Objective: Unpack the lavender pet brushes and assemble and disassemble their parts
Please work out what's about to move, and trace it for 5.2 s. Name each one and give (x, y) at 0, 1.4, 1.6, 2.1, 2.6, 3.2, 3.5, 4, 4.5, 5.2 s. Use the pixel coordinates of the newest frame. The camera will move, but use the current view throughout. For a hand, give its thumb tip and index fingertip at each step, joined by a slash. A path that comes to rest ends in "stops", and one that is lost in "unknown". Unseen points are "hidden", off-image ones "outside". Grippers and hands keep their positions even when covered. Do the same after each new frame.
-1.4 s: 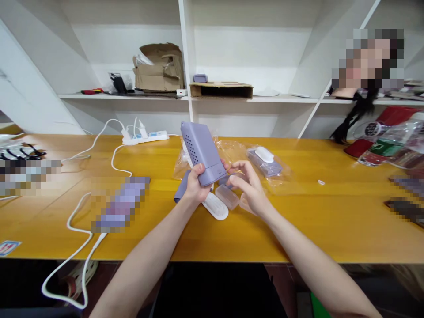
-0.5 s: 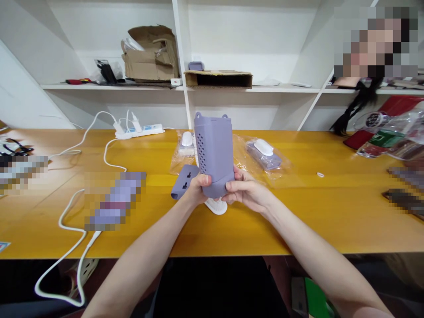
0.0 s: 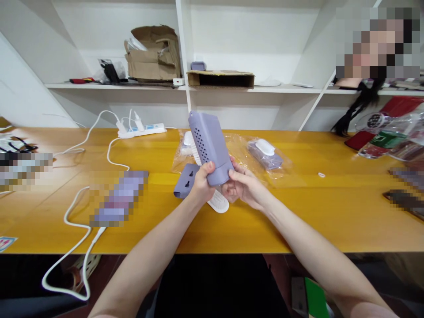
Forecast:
lavender pet brush with white oval bristle pad and perforated side: (210, 148) (211, 147) (212, 148) (202, 150) (218, 142) (216, 150) (219, 149) (225, 142) (221, 141) (226, 152)
left hand: (214, 162)/(228, 160) (222, 158)/(225, 159) (224, 157)/(226, 162) (213, 149)/(216, 155) (230, 158)/(223, 152) (231, 161)/(219, 151) (233, 159)/(226, 153) (229, 166)/(223, 144) (230, 168)/(219, 144) (223, 169)/(216, 146)
right hand: (226, 174)/(224, 165) (215, 180)/(220, 172) (215, 177)/(220, 173) (219, 178)/(219, 161) (222, 168)/(232, 163) (221, 179)/(225, 173) (221, 175)/(230, 174) (225, 167)/(231, 166) (234, 161)/(228, 170) (224, 180)/(224, 171)

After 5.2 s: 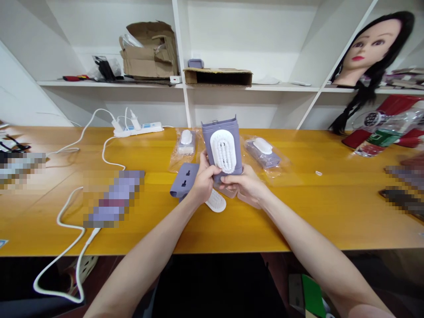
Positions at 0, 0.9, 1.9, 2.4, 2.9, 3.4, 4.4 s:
lavender pet brush with white oval bristle pad and perforated side: (223, 151) (211, 158) (210, 158) (224, 140) (248, 161) (251, 165) (257, 167)
left hand: (219, 168)/(213, 144) (204, 149)/(222, 149) (204, 147)/(221, 151) (230, 163)/(223, 155) (242, 188)/(241, 175) (250, 195)/(247, 183) (256, 202)/(250, 189)
right hand: (220, 179)/(221, 170) (219, 186)/(217, 179) (221, 181)/(221, 168) (229, 161)/(228, 159) (278, 137)/(239, 136) (278, 140)/(239, 139) (285, 142)/(241, 142)

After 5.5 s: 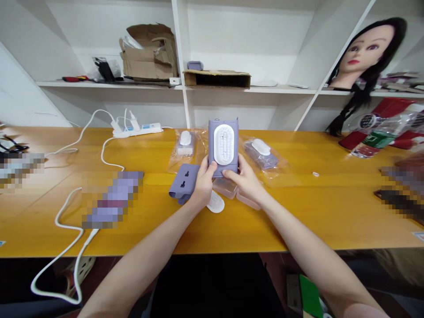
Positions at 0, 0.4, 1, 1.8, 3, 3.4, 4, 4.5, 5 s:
lavender pet brush with white oval bristle pad and perforated side: (223, 147) (224, 149) (220, 147) (220, 146) (227, 152) (243, 164) (256, 173) (259, 168) (255, 168)
left hand: (216, 159)/(217, 151) (216, 160)/(217, 151) (219, 170)/(214, 152) (222, 172)/(217, 153) (235, 177)/(230, 163) (245, 193)/(240, 179) (255, 210)/(250, 187) (243, 197)/(241, 179) (239, 197)/(239, 182)
right hand: (223, 171)/(225, 154) (221, 172)/(225, 162) (221, 174)/(223, 167) (223, 173)/(230, 170) (227, 167)/(229, 149) unknown

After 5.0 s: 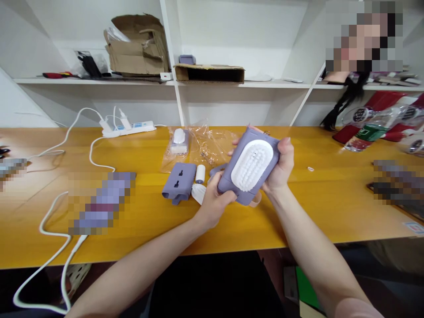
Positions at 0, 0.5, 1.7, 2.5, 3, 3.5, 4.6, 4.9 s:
lavender pet brush with white oval bristle pad and perforated side: (250, 165) (230, 153) (247, 159) (247, 156) (211, 157) (214, 156) (218, 155) (213, 162)
left hand: (234, 196)/(233, 180) (221, 182)/(215, 177) (247, 194)/(230, 162) (244, 189)/(231, 159) (204, 154)/(211, 153) (209, 154)/(213, 152) (208, 153)/(217, 148) (198, 151)/(223, 151)
right hand: (294, 134)/(248, 126) (245, 151)/(230, 145) (257, 140)/(245, 141) (263, 137)/(240, 136) (223, 159)/(216, 159) (223, 180)/(218, 166) (215, 185)/(219, 179) (212, 195)/(223, 195)

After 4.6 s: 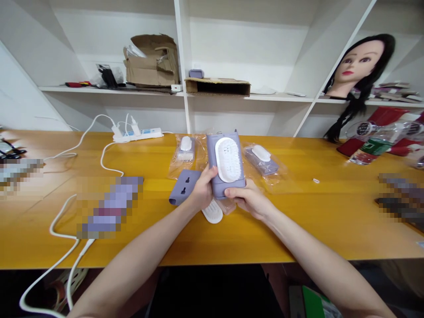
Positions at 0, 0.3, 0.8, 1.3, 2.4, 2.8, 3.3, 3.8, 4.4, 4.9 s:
lavender pet brush with white oval bristle pad and perforated side: (226, 164) (221, 171) (213, 172) (212, 174) (215, 174) (216, 174) (219, 171) (220, 171) (220, 162) (229, 155)
left hand: (217, 163)/(224, 157) (208, 160)/(230, 161) (195, 157)/(222, 157) (203, 165)/(221, 161) (207, 166)/(223, 167) (208, 167)/(227, 165) (207, 161)/(231, 159) (204, 154)/(231, 161) (213, 162)/(226, 162) unknown
right hand: (222, 194)/(226, 188) (220, 204)/(230, 204) (220, 210)/(225, 192) (224, 201)/(222, 187) (222, 204)/(220, 195) (221, 207)/(221, 197) (224, 201)/(227, 194) (226, 203)/(234, 200) (224, 188)/(235, 192) (228, 182)/(240, 189)

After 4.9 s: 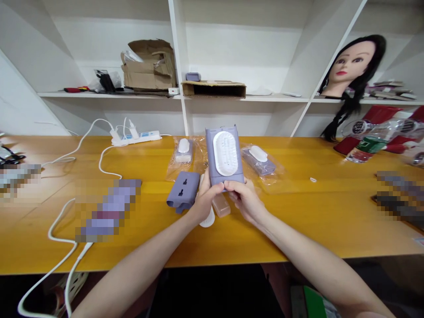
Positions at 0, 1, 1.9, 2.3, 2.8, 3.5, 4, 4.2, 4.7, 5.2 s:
lavender pet brush with white oval bristle pad and perforated side: (225, 156) (226, 159) (247, 174) (249, 172) (248, 176) (247, 178) (247, 172) (244, 172) (247, 175) (218, 155)
right hand: (223, 183)/(235, 190) (220, 184)/(226, 185) unknown

